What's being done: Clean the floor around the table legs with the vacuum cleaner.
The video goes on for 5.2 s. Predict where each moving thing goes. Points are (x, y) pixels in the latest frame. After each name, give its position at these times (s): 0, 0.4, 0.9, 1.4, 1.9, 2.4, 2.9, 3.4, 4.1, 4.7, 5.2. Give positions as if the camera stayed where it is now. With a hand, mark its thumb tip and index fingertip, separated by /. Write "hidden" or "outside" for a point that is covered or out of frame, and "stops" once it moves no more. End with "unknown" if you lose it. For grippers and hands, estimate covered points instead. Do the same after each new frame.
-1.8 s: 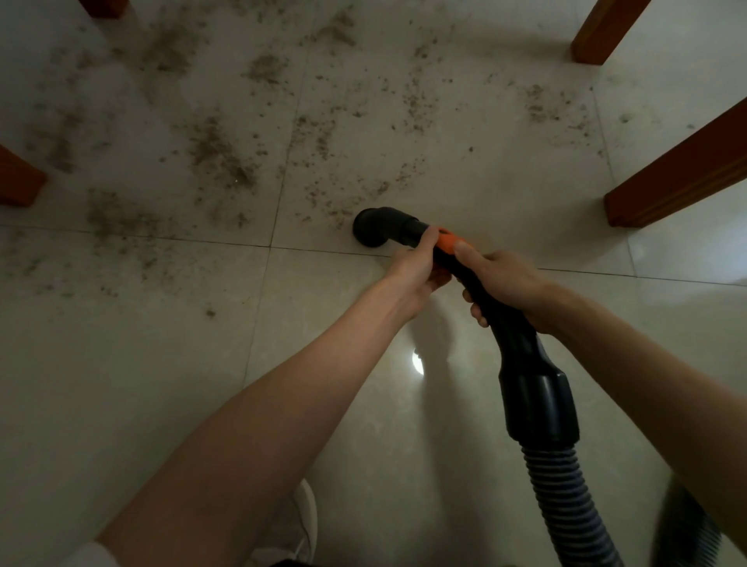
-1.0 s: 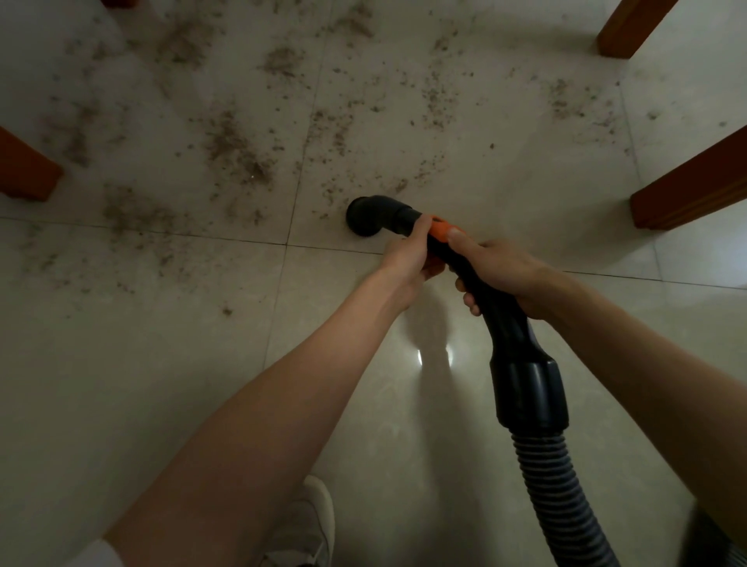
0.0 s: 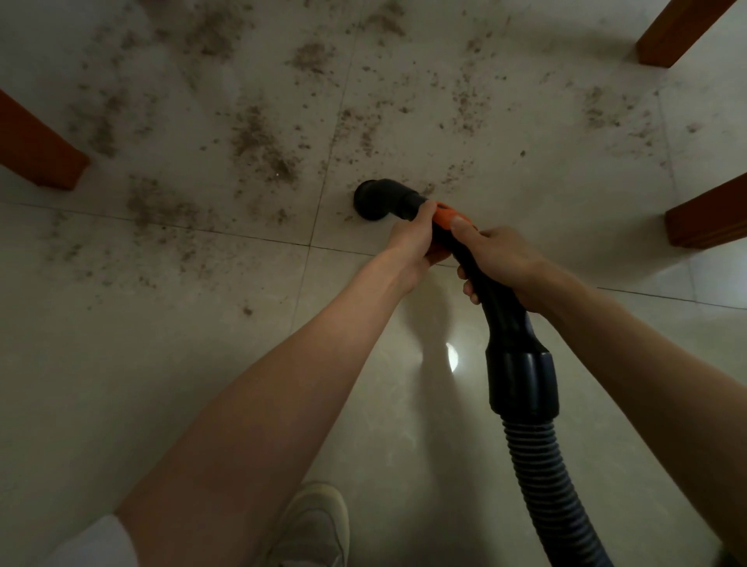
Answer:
black and orange vacuum handle with nozzle and hose: (501, 304) (501, 306) (521, 331) (484, 315) (459, 300) (481, 334) (493, 363) (496, 377) (557, 397) (537, 397) (476, 396)
left hand: (435, 205)/(442, 218) (434, 205)/(442, 220) (445, 230)/(459, 245) (412, 216)/(425, 229) (389, 202)/(403, 218) (390, 241)/(407, 251) (384, 283)/(401, 293) (385, 295)/(405, 305) (447, 291)/(466, 306) (445, 279)/(460, 296) (344, 270)/(382, 282)
right hand: (447, 219)/(450, 258) (445, 221)/(448, 260) (460, 245)/(463, 285) (423, 229)/(430, 268) (397, 216)/(408, 255) (404, 255)/(415, 292) (401, 296)/(418, 337) (404, 309)/(419, 349) (473, 309)/(483, 347) (462, 294)/(477, 337) (382, 291)/(404, 317)

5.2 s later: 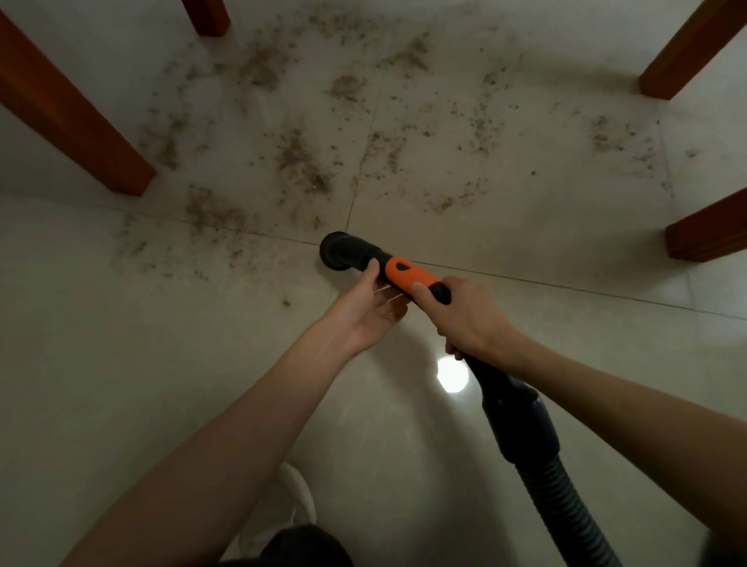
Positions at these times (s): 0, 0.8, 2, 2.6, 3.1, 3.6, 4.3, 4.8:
black and orange vacuum handle with nozzle and hose: (487, 372) (404, 430) (396, 396) (409, 415) (432, 405) (409, 342) (382, 346) (404, 349)
left hand: (377, 264)/(407, 276) (292, 330)/(323, 338) (311, 288)/(336, 305) (305, 339)/(331, 352) (327, 316)/(353, 334) (312, 260)/(334, 280) (302, 250)/(322, 270) (335, 248)/(358, 270)
right hand: (410, 280)/(427, 304) (310, 360)/(340, 406) (316, 315)/(336, 354) (300, 362)/(329, 404) (328, 339)/(355, 384) (309, 276)/(335, 318) (310, 280)/(330, 318) (346, 273)/(358, 314)

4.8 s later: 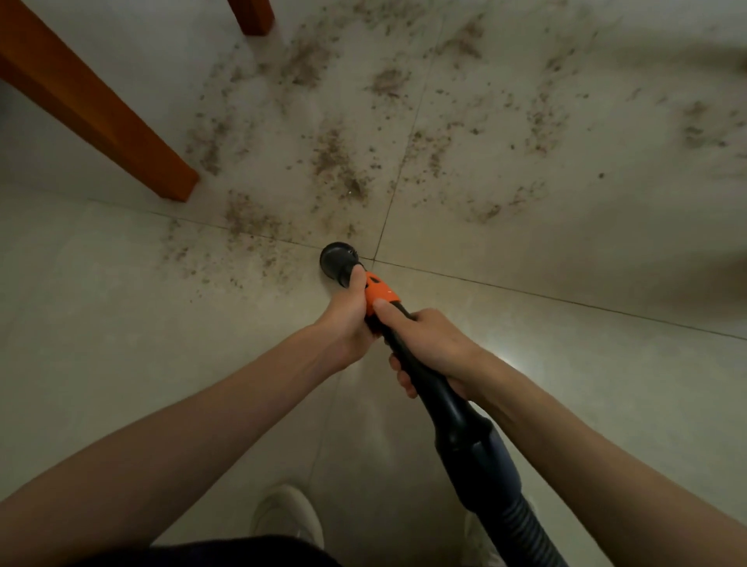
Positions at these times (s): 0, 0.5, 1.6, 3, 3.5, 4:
black and orange vacuum handle with nozzle and hose: (431, 387) (427, 370) (430, 351) (408, 399) (393, 386) (397, 349)
left hand: (362, 268)/(386, 292) (371, 247)/(389, 272) (374, 235)/(390, 259) (327, 298)/(347, 311) (313, 282)/(334, 295) (328, 241)/(350, 258)
right hand: (369, 301)/(381, 346) (377, 279)/(384, 322) (376, 264)/(381, 307) (329, 319)/(344, 358) (314, 303)/(329, 340) (328, 261)/(341, 297)

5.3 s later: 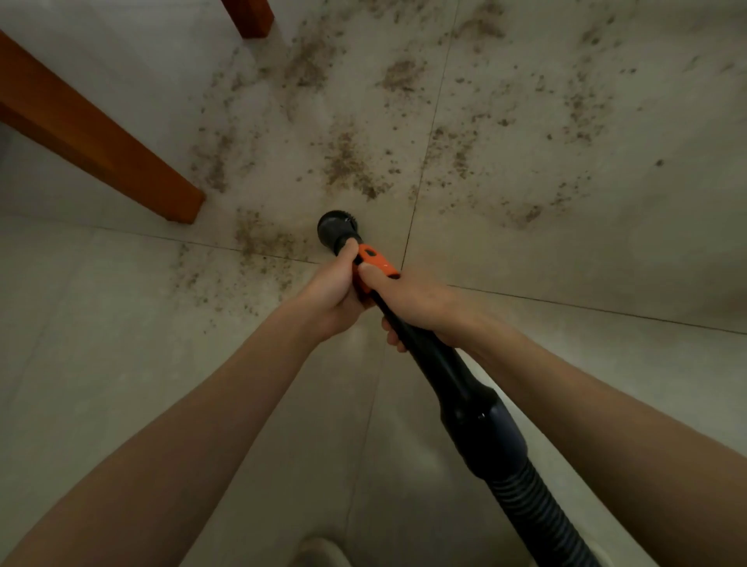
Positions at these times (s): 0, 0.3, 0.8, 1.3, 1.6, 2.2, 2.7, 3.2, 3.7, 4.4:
black and orange vacuum handle with nozzle and hose: (438, 360) (444, 421) (417, 439) (410, 398) (409, 382) (403, 330) (394, 315) (418, 341) (409, 379) (379, 441)
left hand: (355, 241)/(379, 261) (348, 296)/(370, 312) (307, 332)/(338, 345) (314, 282)/(342, 300) (319, 265)/(348, 283) (333, 218)/(356, 238) (333, 199)/(356, 220) (361, 213)/(379, 237) (327, 265)/(342, 282) (261, 342)/(295, 349)
right hand: (357, 267)/(373, 306) (352, 333)/(372, 371) (313, 362)/(339, 398) (318, 311)/(337, 349) (322, 292)/(339, 330) (333, 238)/(345, 279) (333, 220)/(341, 263) (357, 235)/(363, 278) (323, 288)/(339, 329) (260, 376)/(292, 410)

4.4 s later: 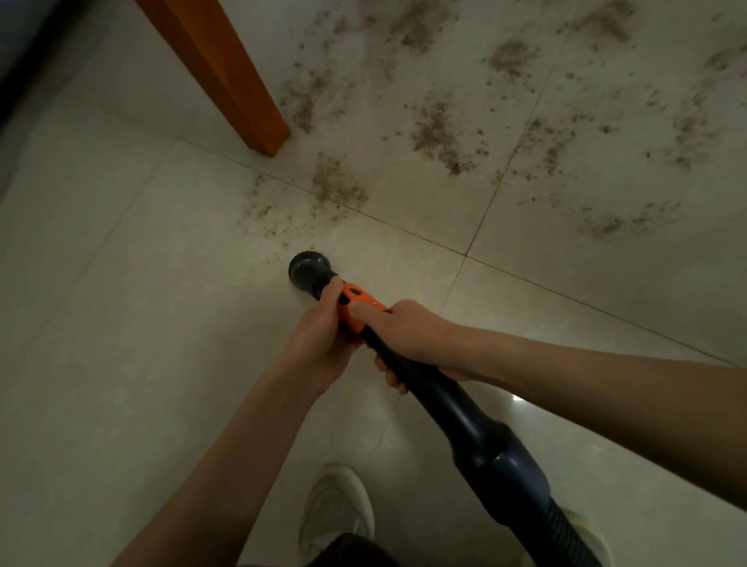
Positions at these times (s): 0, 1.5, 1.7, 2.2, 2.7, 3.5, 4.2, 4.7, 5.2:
black and orange vacuum handle with nozzle and hose: (437, 393) (452, 302) (458, 295) (477, 273) (509, 242) (508, 235) (485, 234) (470, 242) (452, 264)
left hand: (340, 281)/(368, 295) (389, 190)/(407, 212) (398, 182)/(413, 205) (421, 150)/(419, 178) (441, 138)/(445, 172) (450, 143)/(457, 165) (422, 148)/(419, 173) (391, 162)/(396, 183) (353, 195)/(367, 212)
right hand: (348, 309)/(367, 346) (390, 207)/(389, 254) (397, 199)/(396, 244) (428, 199)/(440, 226) (454, 172)/(470, 205) (458, 173)/(476, 209) (424, 181)/(442, 215) (397, 195)/(421, 226) (364, 225)/(392, 252)

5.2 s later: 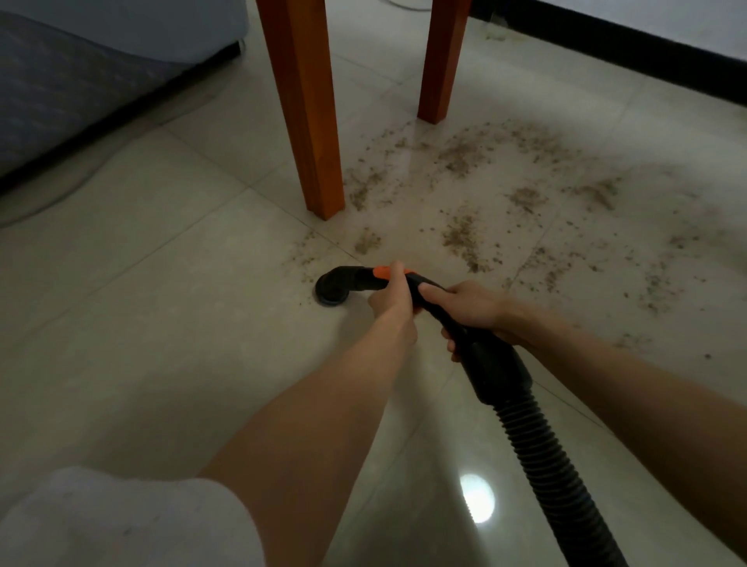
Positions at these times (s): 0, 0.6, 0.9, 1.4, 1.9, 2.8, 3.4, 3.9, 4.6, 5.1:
black and orange vacuum handle with nozzle and hose: (474, 339) (432, 341) (430, 344) (479, 358) (474, 385) (466, 360) (438, 333) (432, 328) (413, 316) (394, 308)
left hand: (403, 266)/(406, 282) (359, 270)/(365, 287) (357, 280)/(364, 291) (402, 295)/(411, 309) (364, 334)/(380, 346) (376, 290)/(386, 306) (385, 254)/(394, 273) (380, 250)/(387, 269) (365, 250)/(371, 260) (343, 244)/(350, 256)
right hand: (415, 289)/(428, 317) (376, 295)/(391, 320) (370, 302)/(390, 325) (417, 316)/(435, 341) (389, 350)/(411, 378) (395, 313)/(416, 343) (391, 274)/(404, 308) (383, 270)/(393, 303) (360, 262)/(371, 291) (339, 256)/(352, 284)

